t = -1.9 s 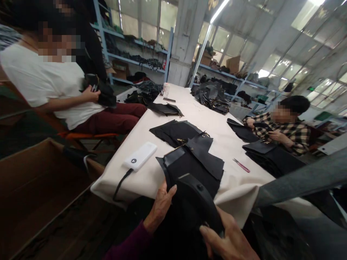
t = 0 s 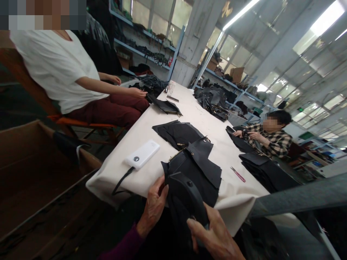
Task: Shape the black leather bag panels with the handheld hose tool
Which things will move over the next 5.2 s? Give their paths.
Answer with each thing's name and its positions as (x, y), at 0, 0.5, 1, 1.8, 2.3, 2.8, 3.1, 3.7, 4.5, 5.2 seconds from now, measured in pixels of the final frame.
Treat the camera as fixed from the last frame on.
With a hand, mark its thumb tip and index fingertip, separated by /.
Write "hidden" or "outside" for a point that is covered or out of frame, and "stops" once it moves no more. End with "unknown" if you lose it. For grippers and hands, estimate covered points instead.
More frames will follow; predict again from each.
black handheld hose tool: (193, 199) (199, 190) (200, 200) (180, 205) (194, 201) (214, 209) (216, 208) (213, 212) (235, 207) (236, 226)
black leather bag panel with gold zipper: (192, 178) (187, 180) (189, 181) (193, 185) (197, 183) (203, 190) (211, 209) (209, 227) (203, 239) (196, 257)
left hand: (169, 184)/(170, 175) (162, 185)/(157, 175) (162, 183)/(160, 188) (156, 177)/(159, 175) (160, 169)/(161, 166) (187, 164)/(188, 164) (192, 178)/(193, 171) (190, 190)/(192, 179) (186, 200)/(186, 190) (176, 206)/(177, 195)
right hand: (190, 219)/(192, 222) (193, 205)/(195, 211) (195, 218)/(198, 224) (177, 226)/(182, 227) (191, 219)/(192, 220) (214, 237)/(213, 227) (214, 227)/(211, 228) (208, 232)/(210, 235) (230, 219)/(231, 234) (229, 250)/outside

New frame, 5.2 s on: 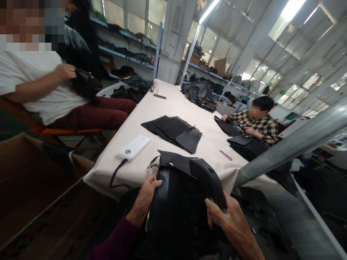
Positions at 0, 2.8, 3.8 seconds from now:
black handheld hose tool: (211, 183) hidden (197, 200)
black leather bag panel with gold zipper: (178, 204) (166, 216) (179, 214)
left hand: (165, 181)/(167, 174) (152, 202)/(156, 188) (162, 201)/(164, 190)

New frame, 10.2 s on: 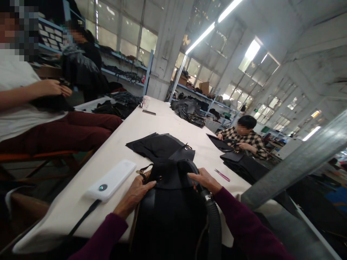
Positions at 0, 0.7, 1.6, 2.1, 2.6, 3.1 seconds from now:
black handheld hose tool: (191, 170) (216, 188) (219, 225) (238, 214) (246, 239) (214, 235)
black leather bag panel with gold zipper: (171, 209) (177, 220) (182, 232) (178, 213) (157, 184) (158, 184)
left hand: (159, 181)/(162, 169) (159, 188)/(169, 178) (175, 218)/(186, 206) (155, 184)/(162, 173) (170, 210)/(180, 201) (160, 222)/(172, 207)
right hand: (188, 174)/(194, 181) (216, 198)/(221, 211) outside/(228, 258) (242, 237)/(251, 259) outside (218, 258)/outside

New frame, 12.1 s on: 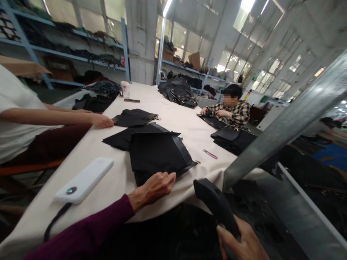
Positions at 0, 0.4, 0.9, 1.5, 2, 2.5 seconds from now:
black handheld hose tool: (216, 204) (210, 205) (197, 180) (198, 181) (206, 183) (202, 159)
left hand: (166, 182)/(171, 182) (164, 188)/(175, 182) (164, 190)/(175, 184) (165, 188)/(175, 182) (162, 168)/(164, 170) (161, 167)/(161, 169)
right hand: (216, 225)/(217, 229) (210, 223)/(214, 234) (195, 189)/(199, 197) (195, 190)/(198, 199) (202, 195)/(204, 202) (198, 166)/(200, 172)

